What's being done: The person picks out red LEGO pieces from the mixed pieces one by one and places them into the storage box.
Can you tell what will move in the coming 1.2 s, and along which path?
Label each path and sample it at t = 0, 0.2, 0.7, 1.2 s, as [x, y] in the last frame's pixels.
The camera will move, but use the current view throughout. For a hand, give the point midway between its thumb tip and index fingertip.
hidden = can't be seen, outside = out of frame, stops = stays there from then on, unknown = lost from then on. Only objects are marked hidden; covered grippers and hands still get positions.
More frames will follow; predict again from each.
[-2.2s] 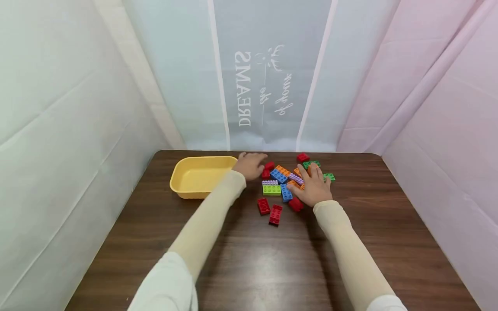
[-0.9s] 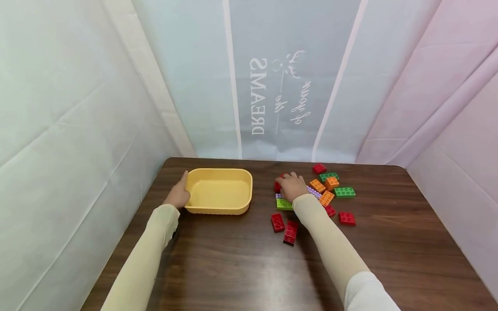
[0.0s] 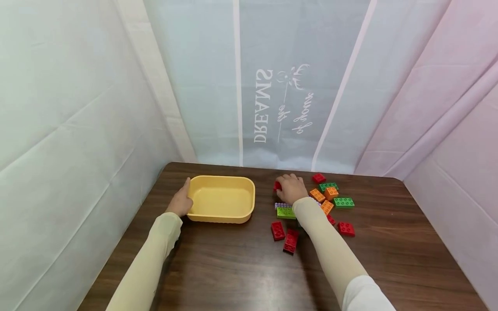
small red square brick: [277, 186] [274, 182] [260, 175] [236, 175]
right hand: [280, 186] [276, 182] [262, 176] [238, 176]

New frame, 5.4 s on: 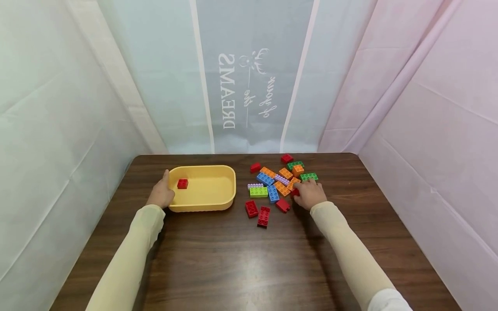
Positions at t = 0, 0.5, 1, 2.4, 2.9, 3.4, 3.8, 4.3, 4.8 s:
small red square brick: [295, 193] [289, 181] [276, 173] [224, 173] [200, 182] [180, 192] [178, 195] stops
right hand: [298, 194] [292, 183] [278, 174] [226, 174] [202, 183] [182, 193] [182, 196] [177, 197] [191, 182]

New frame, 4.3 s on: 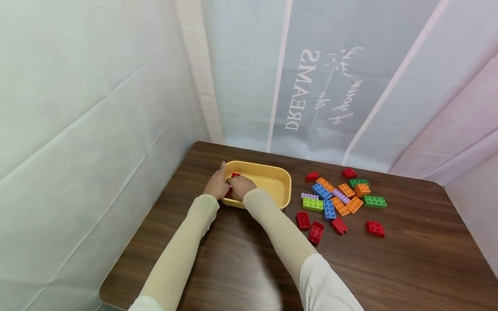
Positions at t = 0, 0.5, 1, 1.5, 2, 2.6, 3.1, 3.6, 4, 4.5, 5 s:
red rectangular brick: [312, 176] [312, 176] [310, 176] [308, 176] [306, 176] [310, 167] [307, 163] [295, 161] [287, 162] [278, 161] [263, 168]
right hand: [230, 192] [246, 179] [299, 166] [313, 174] [313, 174] [310, 167] [306, 164] [296, 161] [287, 162] [278, 162] [262, 170]

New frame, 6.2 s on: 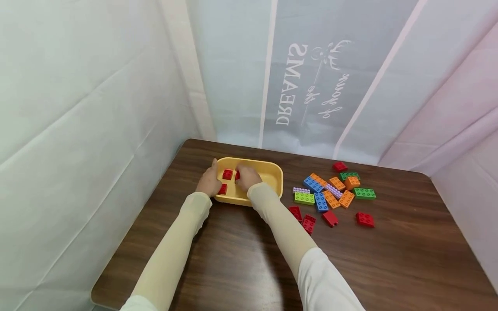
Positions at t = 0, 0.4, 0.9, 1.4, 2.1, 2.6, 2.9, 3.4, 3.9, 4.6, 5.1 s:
red rectangular brick: [331, 219] [331, 219] [331, 219] [330, 217] [329, 215] [333, 210] [327, 201] [315, 195] [296, 189] [268, 185] [252, 186]
right hand: [239, 177] [241, 173] [259, 166] [314, 191] [334, 223] [335, 213] [332, 202] [321, 198] [301, 189] [269, 187] [253, 187]

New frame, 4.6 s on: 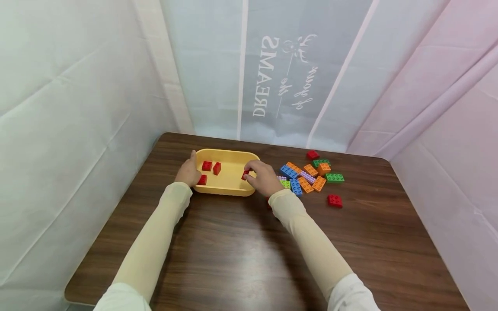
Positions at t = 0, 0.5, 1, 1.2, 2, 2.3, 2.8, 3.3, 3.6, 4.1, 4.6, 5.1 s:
red rectangular brick: [246, 175] [231, 176] [220, 179] [218, 179] [214, 180] stops
red rectangular brick: [273, 200] [273, 200] [273, 200] [273, 200] [273, 200] [273, 200] [273, 200] [273, 200] [276, 193] [281, 181] [274, 177] [273, 174]
right hand: [247, 175] [232, 177] [219, 178] [218, 179] [213, 183] [217, 179] [258, 172] [273, 195] [271, 197] [282, 187] [281, 182] [277, 177]

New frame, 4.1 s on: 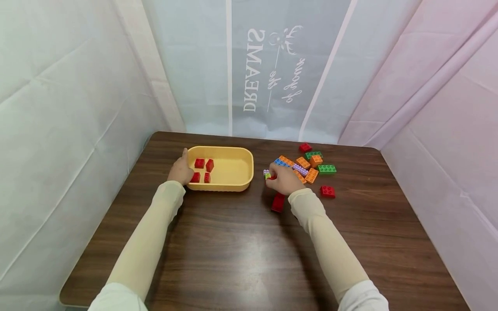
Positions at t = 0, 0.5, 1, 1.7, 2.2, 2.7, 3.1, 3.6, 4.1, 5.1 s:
red rectangular brick: [272, 175] [265, 171] [265, 168] [260, 164] [249, 162] [236, 162] [228, 163] [223, 163] [223, 164] [227, 164]
right hand: [273, 181] [272, 176] [268, 171] [263, 167] [252, 165] [239, 165] [233, 166] [228, 165] [228, 166] [255, 156]

